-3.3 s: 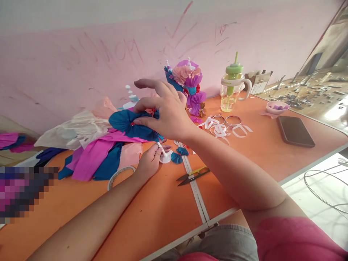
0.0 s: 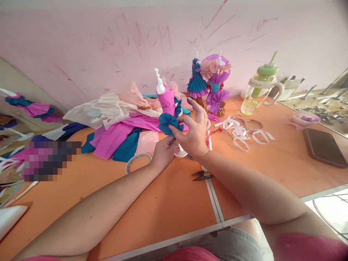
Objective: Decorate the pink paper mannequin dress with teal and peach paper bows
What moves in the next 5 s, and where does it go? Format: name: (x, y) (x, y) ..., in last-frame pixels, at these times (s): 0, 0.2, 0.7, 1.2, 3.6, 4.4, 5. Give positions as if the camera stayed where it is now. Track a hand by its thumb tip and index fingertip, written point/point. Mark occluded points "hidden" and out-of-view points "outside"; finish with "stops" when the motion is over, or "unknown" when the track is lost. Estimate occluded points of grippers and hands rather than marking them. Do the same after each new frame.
teal paper bow: (170, 123) (171, 123) (171, 123) (163, 125) (166, 124) stops
roll of white tape: (139, 163) (139, 163) (139, 163) (139, 163) hidden hidden (152, 160)
right hand: (173, 125)/(178, 126) (174, 125)/(179, 124) (171, 124)/(187, 104) (170, 129)/(184, 102) (158, 201)/(153, 193) (159, 169)/(167, 167) (163, 171)/(170, 173)

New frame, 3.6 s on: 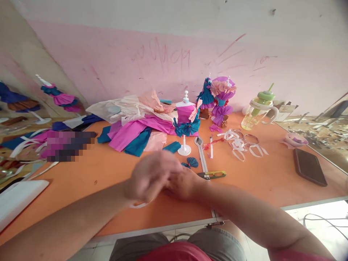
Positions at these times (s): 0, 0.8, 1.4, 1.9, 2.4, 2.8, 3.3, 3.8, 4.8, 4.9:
roll of white tape: hidden hidden (160, 157) (161, 159) (168, 163) (164, 164) (154, 155) (157, 156) (163, 162) (164, 163)
yellow-handled thread snips: (211, 175) (211, 175) (211, 175) (211, 175) (211, 175) (211, 175) (204, 172) (170, 161) (171, 170) (173, 169)
right hand: (166, 191)/(161, 185) (170, 165)/(176, 164) (173, 167)/(177, 170) (169, 167)/(169, 160) (174, 164)/(173, 165) (175, 160)/(173, 161) (212, 176)/(212, 176) (172, 168)/(174, 169) (179, 171)/(175, 168) (178, 168)/(175, 163)

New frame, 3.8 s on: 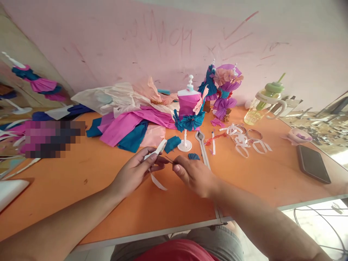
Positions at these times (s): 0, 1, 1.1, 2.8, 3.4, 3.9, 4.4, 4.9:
roll of white tape: (156, 152) (163, 159) (164, 160) hidden (149, 149) stops
yellow-handled thread snips: (173, 162) (174, 173) (176, 172) (168, 177) (214, 155) (212, 173) stops
left hand: (157, 154)/(161, 154) (166, 171)/(168, 162) (166, 167)/(166, 164) unknown
right hand: (173, 168)/(175, 168) (181, 170)/(176, 166) (180, 167)/(176, 161) (168, 179)/(177, 173) (210, 160)/(215, 158) (181, 167)/(178, 164) (177, 173)/(177, 172) (190, 157)/(183, 143)

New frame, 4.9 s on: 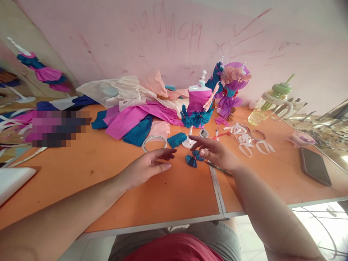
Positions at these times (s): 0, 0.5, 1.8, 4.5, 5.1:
teal paper bow: (194, 159) (180, 165) (178, 167) (212, 120) (203, 108)
left hand: (172, 164)/(175, 151) (174, 166)/(177, 156) (175, 171)/(177, 171) (193, 136)/(192, 133) (194, 137)/(195, 137)
right hand: (198, 152)/(190, 139) (187, 164)/(180, 138) (176, 169)/(177, 162) (217, 124)/(223, 118) (216, 105)/(215, 92)

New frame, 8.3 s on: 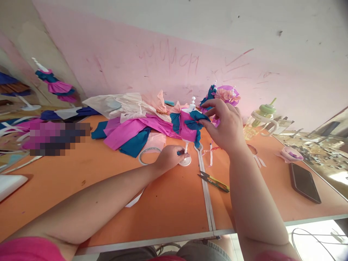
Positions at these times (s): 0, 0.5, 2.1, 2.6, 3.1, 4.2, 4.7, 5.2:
small mannequin with pink paper dress: (189, 128) (189, 129) (190, 126) (189, 124) (190, 126) (189, 125) (186, 120) (186, 117)
teal paper bow: (195, 121) (196, 122) (183, 109) (183, 104) (185, 106) (187, 104) (182, 100) (179, 96)
left hand: (189, 155)/(186, 155) (189, 156)/(186, 156) (185, 151)/(186, 148) (184, 150)/(185, 147) (186, 152)/(186, 151) (185, 151)/(187, 149) (185, 148)/(186, 146) (186, 148)/(187, 144)
right hand: (204, 120)/(204, 108) (202, 126)/(196, 111) (207, 115)/(215, 94) (203, 129)/(209, 97) (201, 123)/(209, 96) (200, 124)/(206, 102) (200, 120)/(208, 98) (194, 123)/(195, 121)

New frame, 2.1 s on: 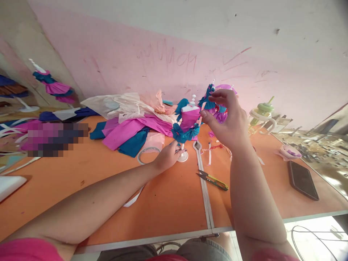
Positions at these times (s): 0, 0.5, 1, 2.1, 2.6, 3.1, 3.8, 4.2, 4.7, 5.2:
small mannequin with pink paper dress: (188, 125) (187, 123) (188, 125) (187, 124) (184, 120) (184, 116) (181, 113) (181, 113) (178, 115) (181, 118)
teal paper bow: (181, 108) (181, 104) (182, 106) (185, 103) (180, 99) (177, 95) (171, 94) (171, 95) (168, 96) (184, 102)
right hand: (203, 114)/(210, 92) (199, 128)/(204, 95) (198, 121)/(205, 95) (196, 123)/(202, 101) (196, 119)/(204, 97) (191, 122)/(192, 120) (183, 131)/(183, 123) (191, 130)/(183, 127) (210, 123)/(212, 114) (222, 133)/(225, 127)

